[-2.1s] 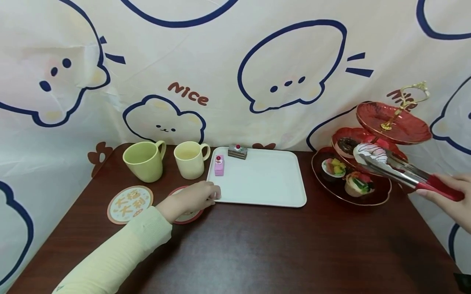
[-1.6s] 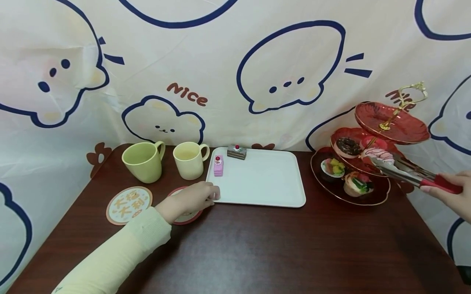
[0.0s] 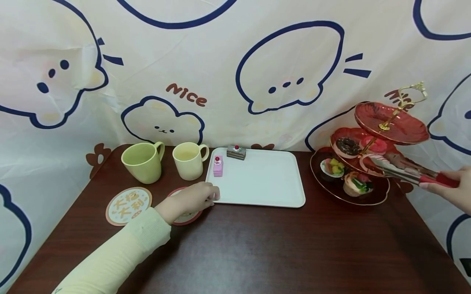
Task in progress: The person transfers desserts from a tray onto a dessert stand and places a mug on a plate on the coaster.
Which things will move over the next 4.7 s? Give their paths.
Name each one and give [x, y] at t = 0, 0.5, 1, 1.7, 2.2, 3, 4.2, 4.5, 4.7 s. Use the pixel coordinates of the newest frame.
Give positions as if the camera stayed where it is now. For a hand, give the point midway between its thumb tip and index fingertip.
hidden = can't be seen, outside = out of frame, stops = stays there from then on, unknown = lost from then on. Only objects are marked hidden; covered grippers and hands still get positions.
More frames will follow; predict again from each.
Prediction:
metal tongs with red handles: [412, 171] [410, 174] [407, 177] [370, 174] [333, 165] [290, 163] [264, 162] [259, 163] [255, 161]

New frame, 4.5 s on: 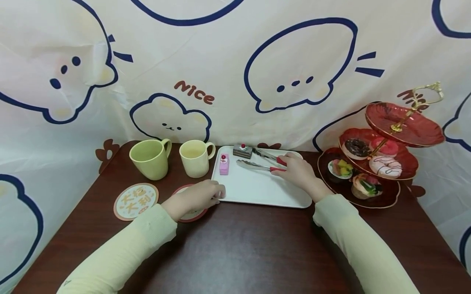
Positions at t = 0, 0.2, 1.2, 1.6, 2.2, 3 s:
metal tongs with red handles: [266, 163] [261, 160] [256, 155] [258, 155] [264, 155] [283, 165]
chocolate cake slice with cherry: [242, 151] [242, 151] [238, 150] [240, 150] [245, 150] [263, 158]
right hand: [270, 164] [266, 163] [262, 160] [263, 160] [271, 158] [294, 168]

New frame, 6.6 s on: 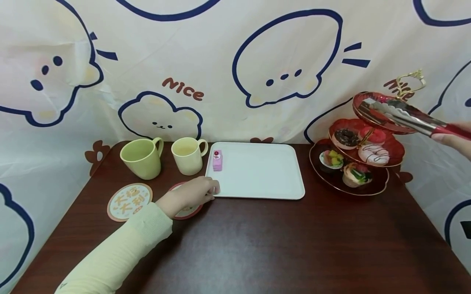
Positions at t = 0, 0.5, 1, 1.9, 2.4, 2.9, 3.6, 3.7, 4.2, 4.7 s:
metal tongs with red handles: hidden hidden [408, 119] [310, 132] [270, 149] [246, 161] [236, 168] [240, 166] [245, 163] [240, 159]

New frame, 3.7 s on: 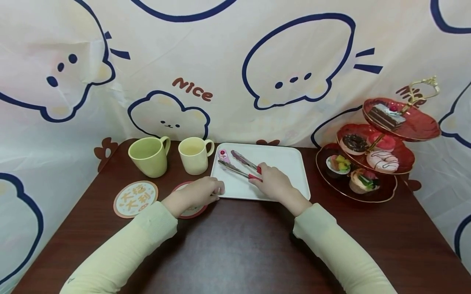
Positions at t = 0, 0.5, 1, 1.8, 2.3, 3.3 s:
metal tongs with red handles: [246, 167] [251, 164] [246, 161] [249, 162] [264, 160] [311, 167]
pink cake slice with cherry: [224, 157] [226, 155] [226, 156] [227, 156] [239, 152] [281, 152]
right hand: [250, 175] [257, 171] [253, 167] [254, 169] [270, 168] [320, 174]

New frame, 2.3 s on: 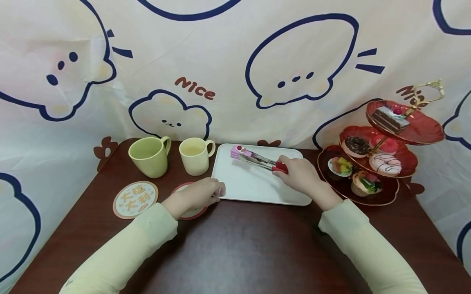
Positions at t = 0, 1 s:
metal tongs with red handles: [265, 162] [313, 169]
pink cake slice with cherry: [241, 154] [283, 154]
right hand: [271, 169] [322, 176]

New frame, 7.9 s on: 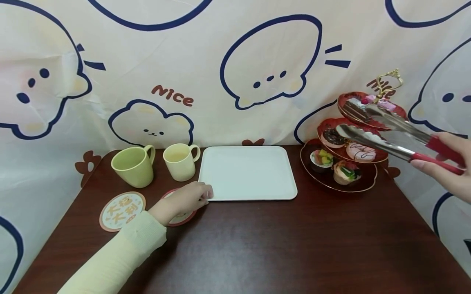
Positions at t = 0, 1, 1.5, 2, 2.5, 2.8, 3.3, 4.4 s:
metal tongs with red handles: [405, 141] [298, 149] [271, 160] [255, 165] [253, 165] [253, 168] [257, 172] [258, 174]
left hand: [204, 200] [204, 200] [204, 200] [204, 201] [204, 200] [204, 200] [203, 202] [155, 201]
right hand: [410, 147] [307, 154] [277, 165] [261, 171] [258, 176] [258, 177] [264, 180] [207, 208]

